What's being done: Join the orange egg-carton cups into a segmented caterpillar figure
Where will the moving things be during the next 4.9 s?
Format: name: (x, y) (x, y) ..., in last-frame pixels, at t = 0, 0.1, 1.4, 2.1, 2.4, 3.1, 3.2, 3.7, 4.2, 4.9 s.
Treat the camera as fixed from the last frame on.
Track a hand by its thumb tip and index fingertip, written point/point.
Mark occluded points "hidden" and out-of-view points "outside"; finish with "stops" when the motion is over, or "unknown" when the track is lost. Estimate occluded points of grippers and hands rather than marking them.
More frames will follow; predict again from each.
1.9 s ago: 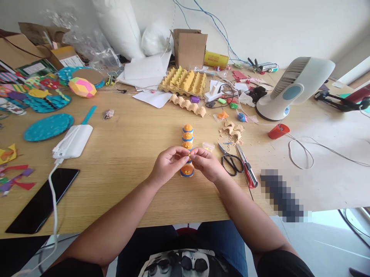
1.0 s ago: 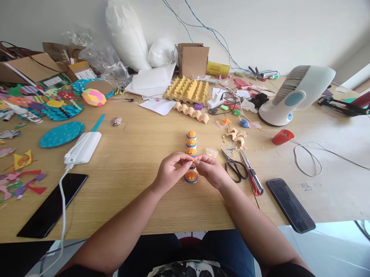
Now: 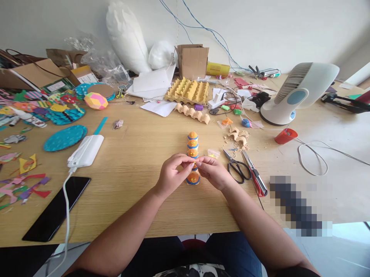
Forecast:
small yellow clay piece: (195, 162) (195, 162) (195, 162) (193, 159) (193, 160) (195, 159) (195, 159) (195, 161) (196, 162) (187, 150)
left hand: (192, 163)/(195, 162) (192, 163)/(195, 162) (193, 163)/(195, 161) (192, 161)/(193, 160) (191, 161)/(192, 160) (191, 161)/(192, 160) (191, 161)/(192, 160) (192, 163)/(195, 161) (193, 164)/(196, 162) (184, 154)/(185, 150)
right hand: (196, 163)/(194, 163) (196, 163)/(194, 163) (197, 161)/(196, 164) (202, 163)/(197, 152) (201, 163)/(197, 151) (201, 162)/(200, 153) (201, 162)/(199, 153) (198, 160)/(197, 163) (197, 161)/(197, 164) (206, 147)/(206, 151)

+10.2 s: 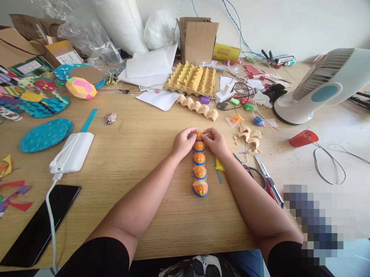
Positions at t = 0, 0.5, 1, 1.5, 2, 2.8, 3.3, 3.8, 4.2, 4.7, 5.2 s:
small yellow clay piece: hidden hidden hidden hidden hidden hidden hidden (208, 167) (206, 171) (205, 175) (204, 176)
left hand: (195, 135)/(198, 129) (195, 135)/(198, 129) (196, 134)/(198, 129) (199, 136)/(198, 129) (193, 127)/(194, 125) (194, 162)/(197, 153) (197, 174)/(205, 165) (197, 173)/(206, 165) (203, 177)/(204, 170) (201, 176)/(203, 177) (200, 176)/(204, 177)
right hand: (201, 135)/(203, 135) (202, 134)/(203, 135) (213, 131)/(212, 127) (215, 132)/(215, 127) (213, 130)/(215, 127) (214, 158)/(212, 156) (219, 160)/(218, 156) (214, 169)/(212, 163) (211, 175)/(210, 176) (209, 177)/(205, 176) (208, 178)/(206, 178)

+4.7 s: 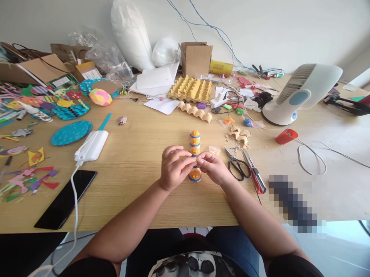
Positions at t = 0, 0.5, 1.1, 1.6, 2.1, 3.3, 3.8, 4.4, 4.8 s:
right hand: (199, 159)/(197, 161) (198, 159)/(198, 163) (197, 161)/(197, 163) (198, 161)/(199, 164) (203, 152)/(204, 155) (202, 153)/(209, 164) (204, 151)/(205, 160) (203, 153)/(202, 163) (199, 156)/(199, 161)

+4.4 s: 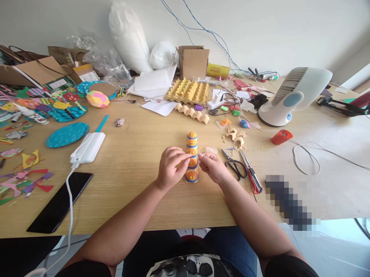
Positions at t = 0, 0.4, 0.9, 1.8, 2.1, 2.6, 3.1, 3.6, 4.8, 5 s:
right hand: (199, 153)/(199, 163) (196, 157)/(196, 162) (197, 153)/(196, 164) (195, 156)/(194, 162) (194, 157)/(196, 161) (193, 158)/(195, 161) (195, 156)/(194, 160) (194, 159)/(194, 160) (193, 161)/(194, 161) (195, 158)/(195, 161)

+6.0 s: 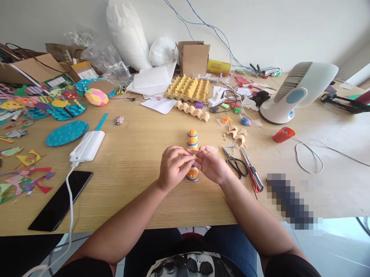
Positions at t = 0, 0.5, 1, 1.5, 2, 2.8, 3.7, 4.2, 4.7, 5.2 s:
right hand: (202, 150)/(203, 152) (201, 152)/(201, 154) (198, 155)/(198, 156) (199, 153)/(199, 155) (196, 155)/(193, 158) (194, 157)/(195, 160) (194, 158)/(195, 161) (194, 158)/(195, 161) (198, 154)/(194, 157) (198, 154)/(194, 158)

